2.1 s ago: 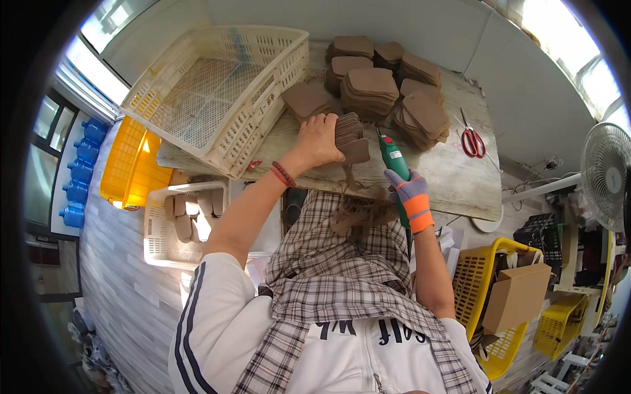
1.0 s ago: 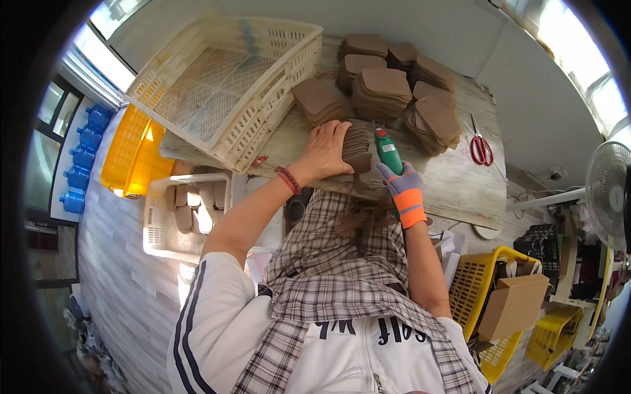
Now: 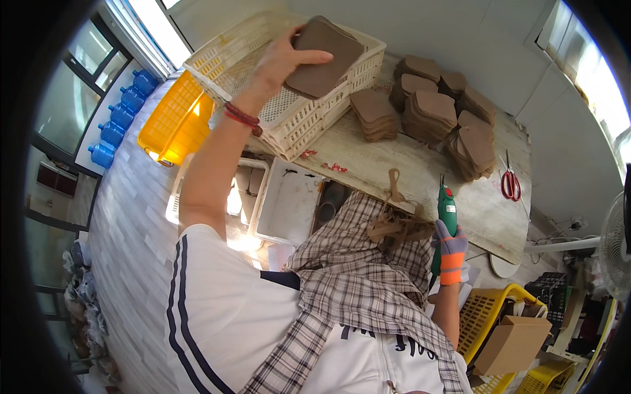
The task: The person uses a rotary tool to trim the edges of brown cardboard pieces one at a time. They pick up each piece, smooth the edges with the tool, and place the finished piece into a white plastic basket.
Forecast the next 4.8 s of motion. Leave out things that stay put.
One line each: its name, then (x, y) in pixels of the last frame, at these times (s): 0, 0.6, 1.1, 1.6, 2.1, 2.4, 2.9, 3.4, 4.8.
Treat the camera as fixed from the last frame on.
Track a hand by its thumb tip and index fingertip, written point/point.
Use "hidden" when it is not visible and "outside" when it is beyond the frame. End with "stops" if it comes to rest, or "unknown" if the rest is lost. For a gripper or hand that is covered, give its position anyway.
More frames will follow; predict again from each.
green electric cutter: (447, 217) (452, 227) (454, 232) (453, 234) (454, 236) (456, 239) (456, 241) (452, 253) (449, 249)
stack of trimmed brown pieces: (323, 57) (282, 84) (278, 112) hidden hidden hidden hidden hidden hidden
stack of untrimmed brown pieces: (375, 114) (375, 114) (375, 114) (375, 114) (375, 114) (375, 114) (375, 114) (378, 122) (419, 170)
left hand: (329, 59)/(313, 33) (285, 89)/(289, 60) (275, 117)/(298, 105) (280, 120)/(300, 109) (297, 126)/(304, 114) (297, 121)/(303, 112) (337, 69)/(357, 65) (382, 115)/(388, 108) (408, 169)/(404, 150)
right hand: (439, 222)/(443, 225) (445, 234)/(449, 238) (446, 241)/(450, 242) (446, 242)/(450, 243) (446, 244)/(450, 247) (447, 246)/(451, 247) (446, 249)/(451, 249) (442, 261)/(446, 261) (438, 255)/(444, 253)

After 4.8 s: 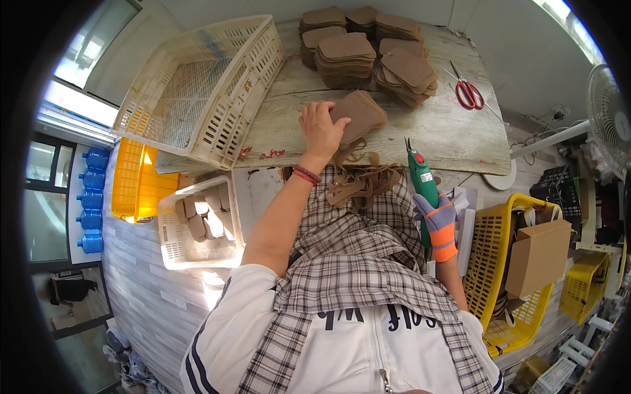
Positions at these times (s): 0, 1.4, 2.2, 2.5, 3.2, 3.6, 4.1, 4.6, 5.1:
green electric cutter: (425, 185) (426, 181) (431, 181) (435, 179) (422, 202) (416, 197) (407, 207) (399, 210) (391, 194)
brown rounded piece: (357, 113) (357, 106) (379, 129) (387, 146) (361, 162) (362, 177) (341, 173) (344, 187) (347, 190)
left hand: (346, 121)/(332, 104) (365, 118)/(352, 98) (386, 144)/(379, 117) (391, 160)/(388, 132) (351, 165)/(357, 150) (356, 179)/(361, 163) (336, 164)/(344, 140) (344, 180)/(354, 150) (348, 183)/(357, 143)
right hand: (415, 196)/(422, 191) (419, 196)/(424, 187) (424, 197)/(428, 191) (429, 194)/(433, 186) (417, 221)/(423, 208) (409, 216)/(415, 204) (408, 226)/(412, 216) (398, 231)/(404, 218) (390, 212)/(394, 202)

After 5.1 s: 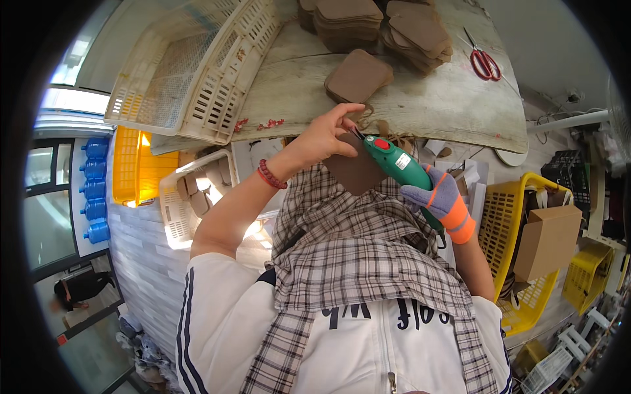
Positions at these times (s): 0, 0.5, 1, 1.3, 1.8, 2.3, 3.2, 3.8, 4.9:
green electric cutter: (403, 168) (400, 170) (415, 166) (424, 169) (427, 170) (425, 166) (435, 148) (445, 143) (427, 165)
brown rounded piece: (355, 164) (345, 157) (287, 116) (280, 104) stops
brown rounded piece: hidden hidden (359, 74) (359, 74) (359, 74) (361, 67) (366, 60) (390, 90) (368, 142)
left hand: (356, 155)/(365, 111) (343, 143)/(349, 106) (274, 101)/(271, 87) (265, 87)/(258, 76) (354, 88)/(335, 68) (350, 84)/(334, 75) (371, 79)/(359, 61) (393, 107)/(389, 88) (355, 152)/(365, 131)
right hand: (403, 189)/(406, 177) (397, 194)/(404, 175) (409, 184)/(413, 171) (418, 188)/(424, 179) (422, 186)/(427, 183) (421, 182)/(426, 179) (425, 166)/(431, 155) (435, 162)/(440, 152) (421, 187)/(427, 173)

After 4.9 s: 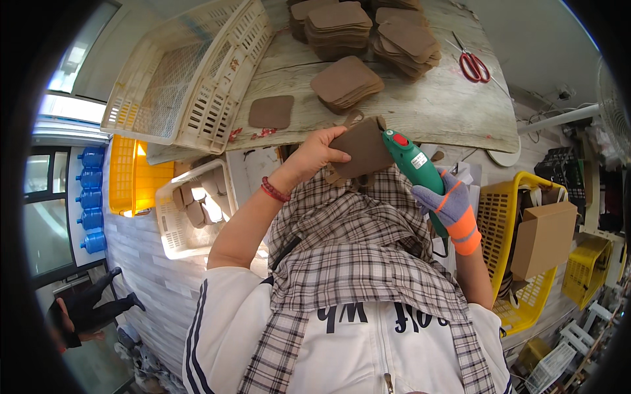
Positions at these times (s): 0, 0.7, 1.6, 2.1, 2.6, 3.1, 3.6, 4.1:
green electric cutter: (419, 169) (408, 182) (413, 170) (414, 172) (419, 160) (426, 154) (436, 146) (444, 165)
brown rounded piece: (361, 149) (337, 150) (272, 114) (273, 109) stops
brown rounded piece: (347, 81) (347, 81) (347, 81) (347, 81) (348, 67) (365, 77) (386, 99) (375, 117)
left hand: (348, 158)/(358, 138) (330, 136)/(331, 125) (262, 107)/(257, 92) (334, 90)/(318, 73) (341, 77)/(335, 71) (367, 90)/(362, 79) (387, 113)/(382, 99) (366, 124)/(368, 106)
right hand: (414, 191)/(420, 177) (406, 203)/(410, 190) (409, 190)/(413, 179) (410, 191)/(416, 186) (411, 177)/(419, 168) (418, 173)/(424, 161) (426, 165)/(432, 156) (437, 185)/(443, 173)

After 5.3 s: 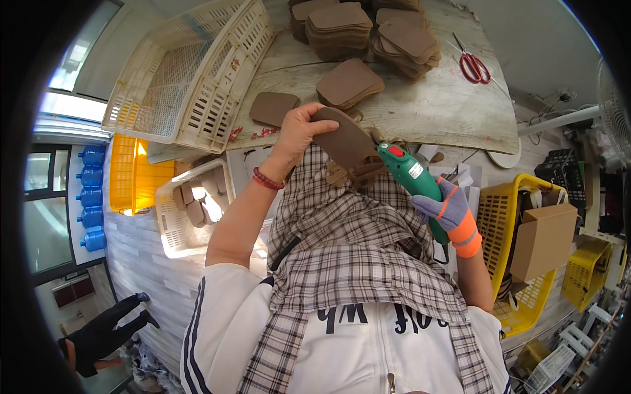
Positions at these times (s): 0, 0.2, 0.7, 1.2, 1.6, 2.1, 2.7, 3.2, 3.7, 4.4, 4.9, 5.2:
green electric cutter: (415, 177) (412, 179) (399, 173) (417, 174) (416, 174) (422, 158) (431, 154) (442, 144) (439, 173) (421, 175) (409, 182) (404, 180)
brown rounded piece: (343, 137) (348, 146) (354, 176) (279, 109) (269, 109) stops
brown rounded piece: (349, 81) (349, 81) (349, 81) (349, 81) (349, 81) (350, 71) (373, 82) (390, 110) (367, 123) (354, 147) (344, 148) (350, 165)
left hand: (336, 123)/(337, 115) (342, 132)/(344, 125) (355, 161)/(359, 153) (275, 92)/(262, 75) (339, 88)/(325, 73) (349, 84)/(343, 74) (372, 96)/(366, 81) (385, 122)/(386, 108) (355, 128)/(362, 111) (342, 141)/(346, 129) (339, 136)/(338, 127) (351, 153)/(352, 145)
right hand: (413, 199)/(418, 188) (409, 202)/(414, 186) (398, 195)/(401, 177) (414, 193)/(419, 185) (411, 192)/(418, 187) (415, 176)/(421, 168) (422, 172)/(428, 161) (434, 163)/(437, 156) (432, 193)/(438, 180) (417, 196)/(421, 184) (407, 204)/(413, 191) (402, 201)/(407, 188)

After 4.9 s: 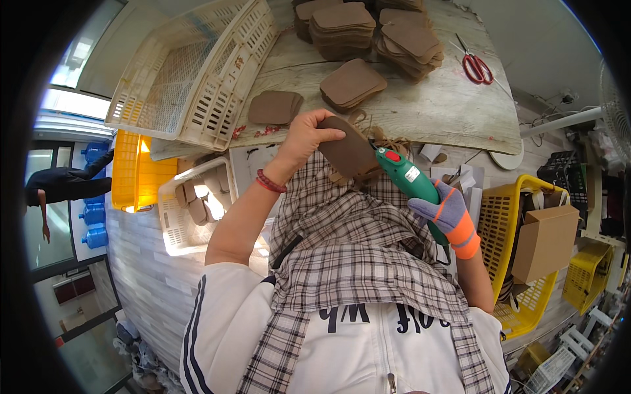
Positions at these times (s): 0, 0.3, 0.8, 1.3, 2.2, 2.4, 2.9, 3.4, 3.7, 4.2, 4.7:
green electric cutter: (412, 181) (407, 179) (416, 166) (415, 171) (418, 165) (424, 159) (427, 154) (430, 150) (436, 145) (443, 162) (426, 176)
brown rounded piece: (347, 147) (353, 163) (279, 108) (271, 105) stops
brown rounded piece: (353, 82) (353, 82) (353, 82) (353, 82) (355, 73) (342, 66) (362, 74) (374, 85) (385, 99) (377, 115) (366, 137)
left hand: (342, 135)/(342, 126) (354, 152)/(356, 143) (266, 99)/(265, 88) (342, 92)/(330, 74) (342, 85)/(335, 75) (346, 81)/(339, 71) (365, 91)/(362, 84) (376, 103)/(372, 92) (387, 117)/(384, 103) (365, 128)/(369, 111) (353, 144)/(361, 129)
right hand: (409, 203)/(415, 190) (405, 200)/(410, 187) (410, 185)/(415, 173) (412, 189)/(418, 182) (413, 183)/(418, 177) (416, 175)/(423, 169) (419, 171)/(425, 162) (421, 168)/(427, 159) (427, 164)/(433, 155) (437, 181)/(442, 172) (420, 197)/(428, 183)

